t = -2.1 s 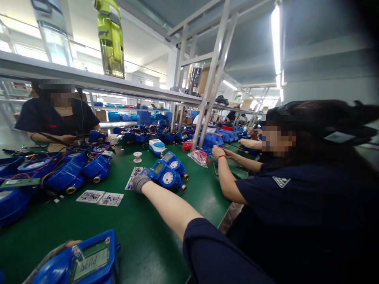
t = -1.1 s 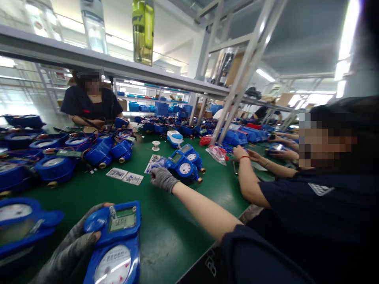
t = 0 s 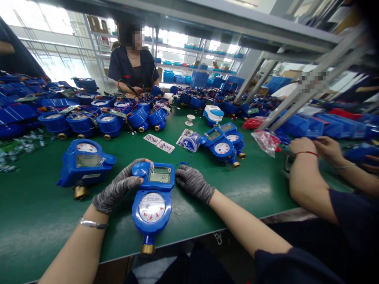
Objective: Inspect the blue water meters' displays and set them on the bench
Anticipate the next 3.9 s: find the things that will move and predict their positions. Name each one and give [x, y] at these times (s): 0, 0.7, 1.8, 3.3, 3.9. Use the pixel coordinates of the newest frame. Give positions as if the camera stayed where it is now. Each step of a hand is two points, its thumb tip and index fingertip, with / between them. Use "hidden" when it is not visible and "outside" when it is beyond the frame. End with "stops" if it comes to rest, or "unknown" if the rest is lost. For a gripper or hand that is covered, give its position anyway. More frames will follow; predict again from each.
left hand: [142, 177]/[146, 160] [142, 176]/[147, 160] [141, 177]/[146, 161] [146, 224]/[132, 186] [135, 217]/[141, 195]
right hand: [177, 177]/[176, 177] [177, 176]/[175, 176] [166, 176]/[171, 187] [189, 166]/[189, 167] [172, 178]/[170, 176]

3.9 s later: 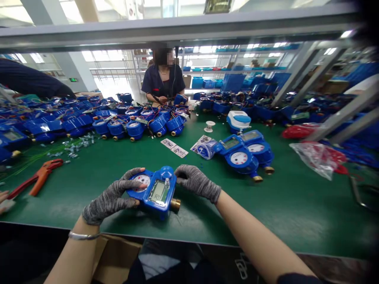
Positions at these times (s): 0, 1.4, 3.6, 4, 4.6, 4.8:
blue water meter: [153, 191] [152, 191] [73, 171] stops
blue water meter: [237, 156] [237, 156] [236, 160] [230, 205] [160, 199] [165, 199]
left hand: [137, 202]/[144, 186] [137, 201]/[140, 188] [128, 192]/[113, 178] [173, 227]/[164, 203] [167, 220]/[148, 199] [171, 221]/[153, 200]
right hand: [177, 179]/[175, 178] [179, 172]/[177, 181] [242, 161]/[241, 153] [241, 201]/[235, 184] [205, 164]/[201, 162] [204, 165]/[201, 166]

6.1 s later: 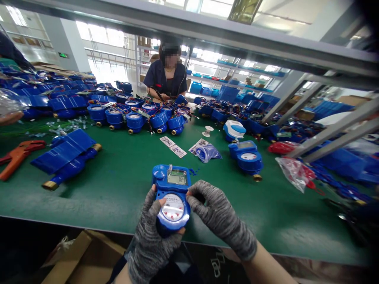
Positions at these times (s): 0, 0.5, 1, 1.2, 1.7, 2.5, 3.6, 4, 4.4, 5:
blue water meter: [172, 199] [173, 198] [172, 197] [172, 198] [173, 199] [172, 199] [171, 198] [170, 198] [164, 197] [167, 193]
left hand: [177, 222]/[163, 200] [177, 223]/[164, 202] [176, 223]/[165, 205] [176, 223]/[165, 204] [176, 223]/[164, 204] [176, 222]/[165, 204] [177, 223]/[165, 204] [178, 224]/[153, 194] [180, 225]/[153, 193] [174, 220]/[155, 195]
right hand: [191, 197]/[189, 201] [192, 205]/[187, 202] [194, 199]/[190, 197] [193, 199]/[187, 199] [192, 195]/[189, 200] [188, 197]/[180, 189] [201, 169]/[200, 170] [187, 173]/[185, 173] [158, 191]/[158, 192] [154, 209]/[152, 202]

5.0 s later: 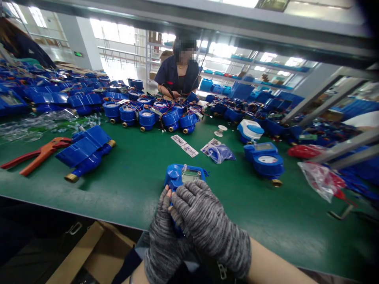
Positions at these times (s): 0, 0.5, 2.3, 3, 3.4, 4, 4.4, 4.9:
blue water meter: [182, 193] [183, 194] [183, 182] [181, 179] stops
left hand: [189, 222]/[171, 195] [178, 222]/[167, 185] [169, 173]/[166, 165] [169, 172]/[167, 167] stops
right hand: [171, 209]/[169, 202] [219, 173]/[215, 172] [217, 184]/[216, 182] [195, 208]/[193, 205] [196, 204]/[193, 200] [198, 211]/[193, 200] [188, 199]/[183, 205] [190, 196]/[183, 202]

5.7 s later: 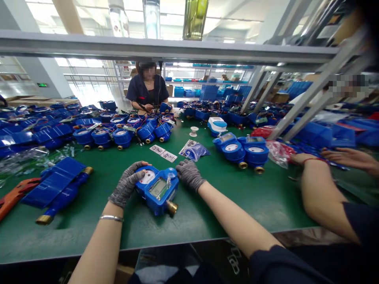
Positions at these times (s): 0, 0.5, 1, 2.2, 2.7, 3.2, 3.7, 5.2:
blue water meter: [156, 188] [158, 188] [158, 189] [156, 196] [135, 194] [111, 192] [85, 189] [85, 189]
blue water meter: [230, 149] [230, 149] [230, 149] [230, 149] [230, 146] [227, 173] [157, 204] [149, 205]
left hand: [146, 172]/[147, 164] [151, 170]/[155, 163] [151, 170]/[154, 163] [148, 208]/[147, 179] unknown
right hand: [177, 170]/[177, 171] [182, 185]/[182, 187] [180, 193]/[181, 193] [173, 186]/[173, 192] [236, 145]/[241, 146] [236, 168]/[233, 163] [185, 192]/[180, 188] [164, 202]/[161, 200]

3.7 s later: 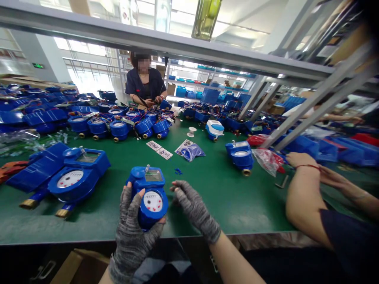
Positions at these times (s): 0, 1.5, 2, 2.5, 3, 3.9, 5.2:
blue water meter: [149, 197] [140, 198] [142, 196] [135, 201] [134, 200] [134, 201] [127, 201]
left hand: [160, 216]/[145, 192] [149, 218]/[132, 202] [150, 217]/[136, 201] [144, 220]/[127, 206] [144, 221]/[125, 207] [144, 221]/[126, 206] [145, 222]/[115, 201]
right hand: [177, 189]/[173, 184] [156, 196]/[153, 194] [157, 205]/[155, 201] [182, 174]/[179, 174] [181, 180]/[179, 179] [184, 175]/[182, 174] [122, 199]/[121, 200]

